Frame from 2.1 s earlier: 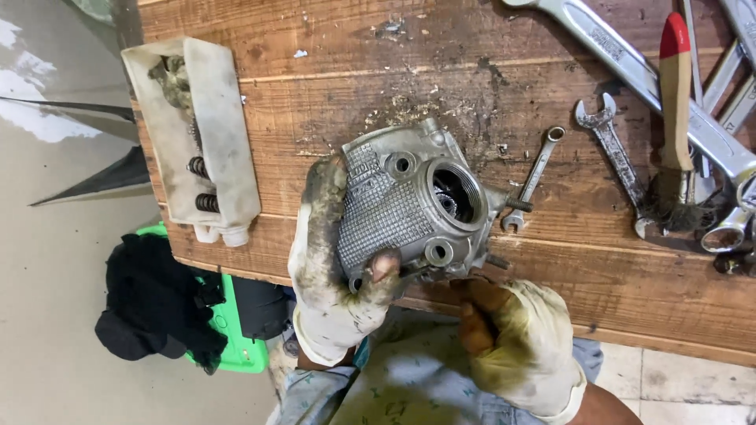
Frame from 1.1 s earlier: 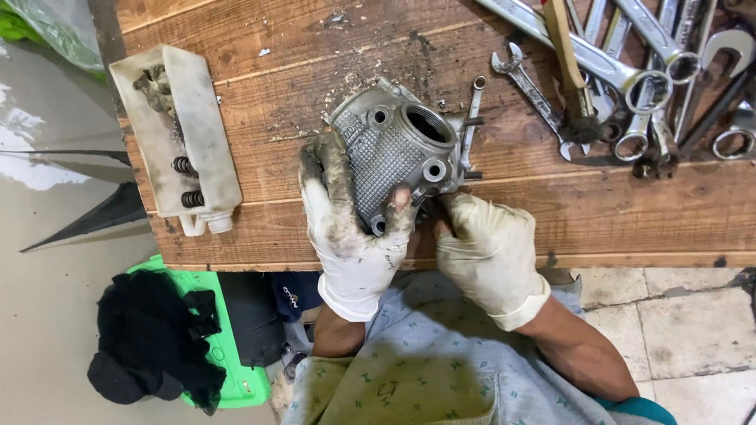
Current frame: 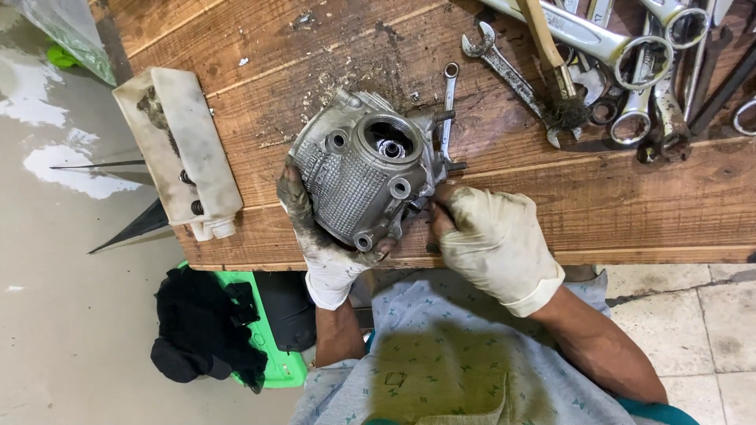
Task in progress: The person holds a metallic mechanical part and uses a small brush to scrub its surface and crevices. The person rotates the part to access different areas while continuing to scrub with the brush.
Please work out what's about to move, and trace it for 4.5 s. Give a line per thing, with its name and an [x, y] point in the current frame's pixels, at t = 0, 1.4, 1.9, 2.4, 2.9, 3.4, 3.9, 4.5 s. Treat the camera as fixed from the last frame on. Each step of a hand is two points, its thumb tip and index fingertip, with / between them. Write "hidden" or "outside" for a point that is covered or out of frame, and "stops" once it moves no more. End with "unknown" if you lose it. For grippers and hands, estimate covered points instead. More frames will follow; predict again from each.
left hand: [390, 245]/[295, 160] [404, 237]/[293, 165] [396, 240]/[296, 164] [390, 243]/[297, 161] [381, 245]/[299, 159] [374, 240]/[305, 155] [362, 244]/[307, 159] [345, 242]/[311, 160]
right hand: [433, 203]/[438, 206] [433, 215]/[445, 233] [442, 212]/[446, 234] [436, 204]/[441, 229] [436, 204]/[443, 228] [426, 210]/[447, 238] [444, 214]/[446, 236] [444, 213]/[445, 231]

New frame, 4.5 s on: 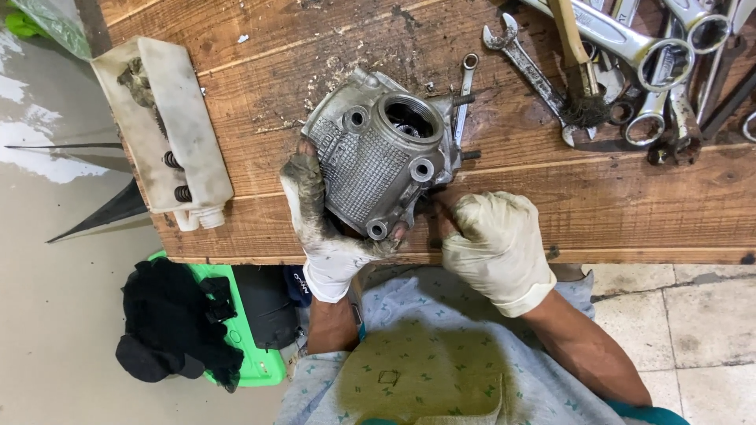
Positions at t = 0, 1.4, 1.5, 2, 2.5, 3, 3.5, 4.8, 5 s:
left hand: [355, 231]/[316, 145] [323, 223]/[329, 146] [321, 223]/[329, 146] [310, 216]/[333, 146] [296, 208]/[332, 147] [298, 202]/[344, 149] [290, 194]/[346, 149] [283, 178]/[355, 154] [281, 177]/[353, 156]

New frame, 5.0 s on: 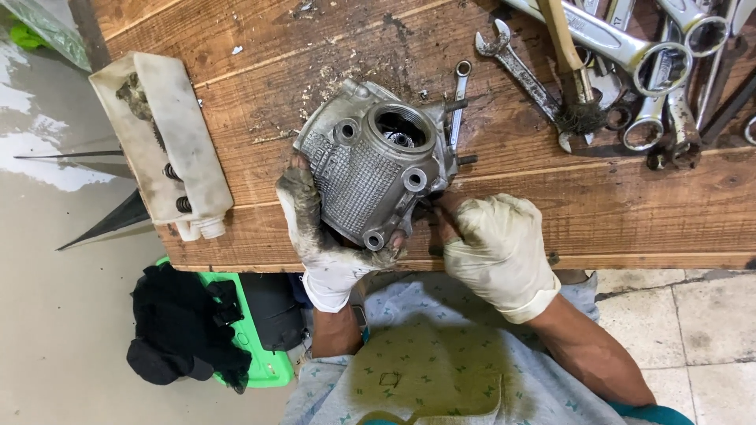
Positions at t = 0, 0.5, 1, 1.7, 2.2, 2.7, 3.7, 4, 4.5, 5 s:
left hand: [272, 188]/[345, 164] [272, 182]/[346, 166] [279, 174]/[350, 164] [286, 169]/[353, 163] [286, 174]/[351, 165] [286, 173]/[348, 162] [283, 172]/[342, 167] [283, 175]/[343, 170] [284, 185]/[345, 162] [283, 187]/[327, 157]
right hand: [445, 209]/[448, 219] [445, 206]/[450, 218] [432, 211]/[445, 230] [433, 213]/[444, 229] [434, 206]/[449, 226] [436, 210]/[449, 224] [434, 207]/[450, 228] [430, 220]/[436, 222] [435, 214]/[450, 228] [446, 216]/[443, 215]

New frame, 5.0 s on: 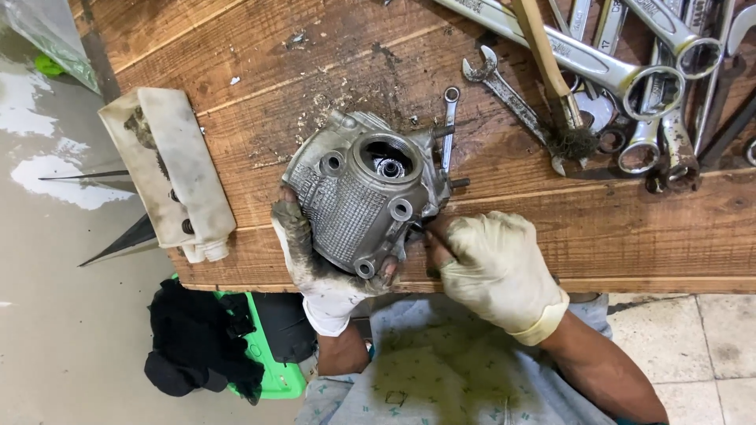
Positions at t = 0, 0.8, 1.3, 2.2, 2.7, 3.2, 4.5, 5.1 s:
left hand: [280, 212]/[324, 180] [279, 212]/[341, 179] [308, 227]/[298, 188] [280, 210]/[338, 179] stops
right hand: [442, 239]/[439, 238] [438, 230]/[443, 238] [431, 233]/[436, 243] [435, 232]/[435, 236] [431, 232]/[446, 245] [434, 235]/[438, 239] [434, 256]/[440, 249] [432, 242]/[441, 243]

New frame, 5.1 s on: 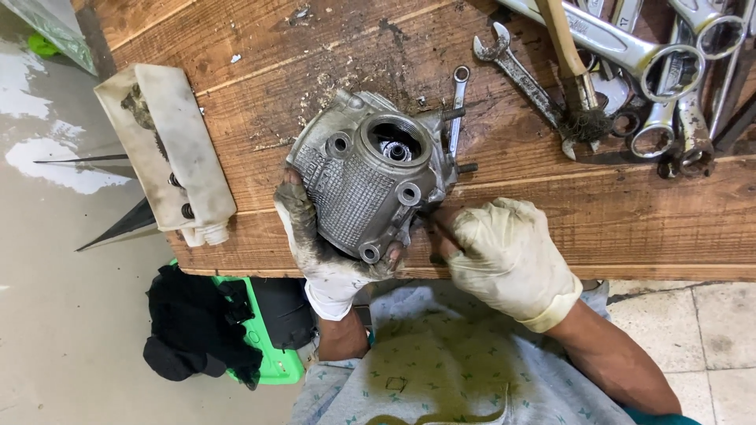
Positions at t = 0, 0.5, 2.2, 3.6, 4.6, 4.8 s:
left hand: [284, 193]/[341, 166] [398, 247]/[302, 186] [287, 194]/[313, 172] [286, 193]/[352, 161] [288, 197]/[335, 168] [285, 196]/[351, 166]
right hand: [437, 228]/[445, 229] [433, 228]/[449, 237] [441, 228]/[443, 222] [438, 212]/[449, 222] stops

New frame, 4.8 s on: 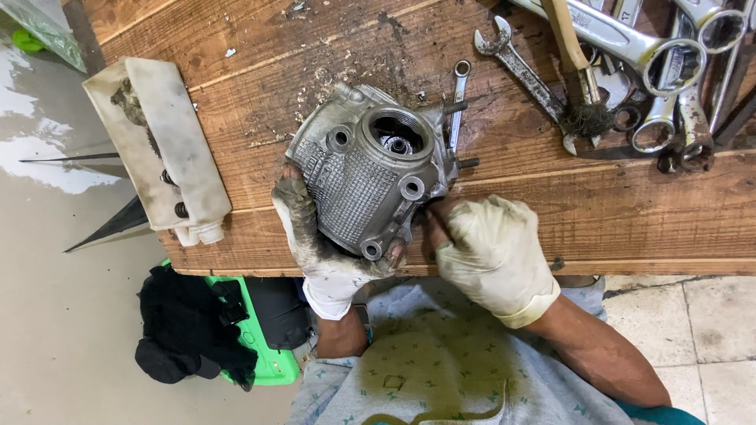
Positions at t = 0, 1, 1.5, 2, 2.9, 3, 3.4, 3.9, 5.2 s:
gray metal cylinder head: [370, 170] [366, 170] [368, 171] [373, 166] [355, 158] [352, 157] [329, 155] [307, 147] [304, 150]
thin metal scrubbing tool: [441, 224] [426, 227] [438, 223] [451, 221] [445, 203] [436, 207] [433, 205] [441, 216] hidden
left hand: [282, 193]/[349, 163] [377, 232]/[291, 181] [281, 192]/[346, 162] [366, 255]/[301, 166] [370, 225]/[256, 119] [363, 225]/[252, 117] [325, 217]/[231, 114] [286, 213]/[218, 111] [296, 218]/[223, 109]
right hand: [435, 215]/[441, 220] [422, 221]/[439, 241] [437, 224]/[439, 222] [441, 218]/[450, 226] [449, 198]/[441, 195] [445, 210]/[433, 216] [439, 218]/[438, 215] [458, 223]/[458, 222] [395, 206]/[380, 201]

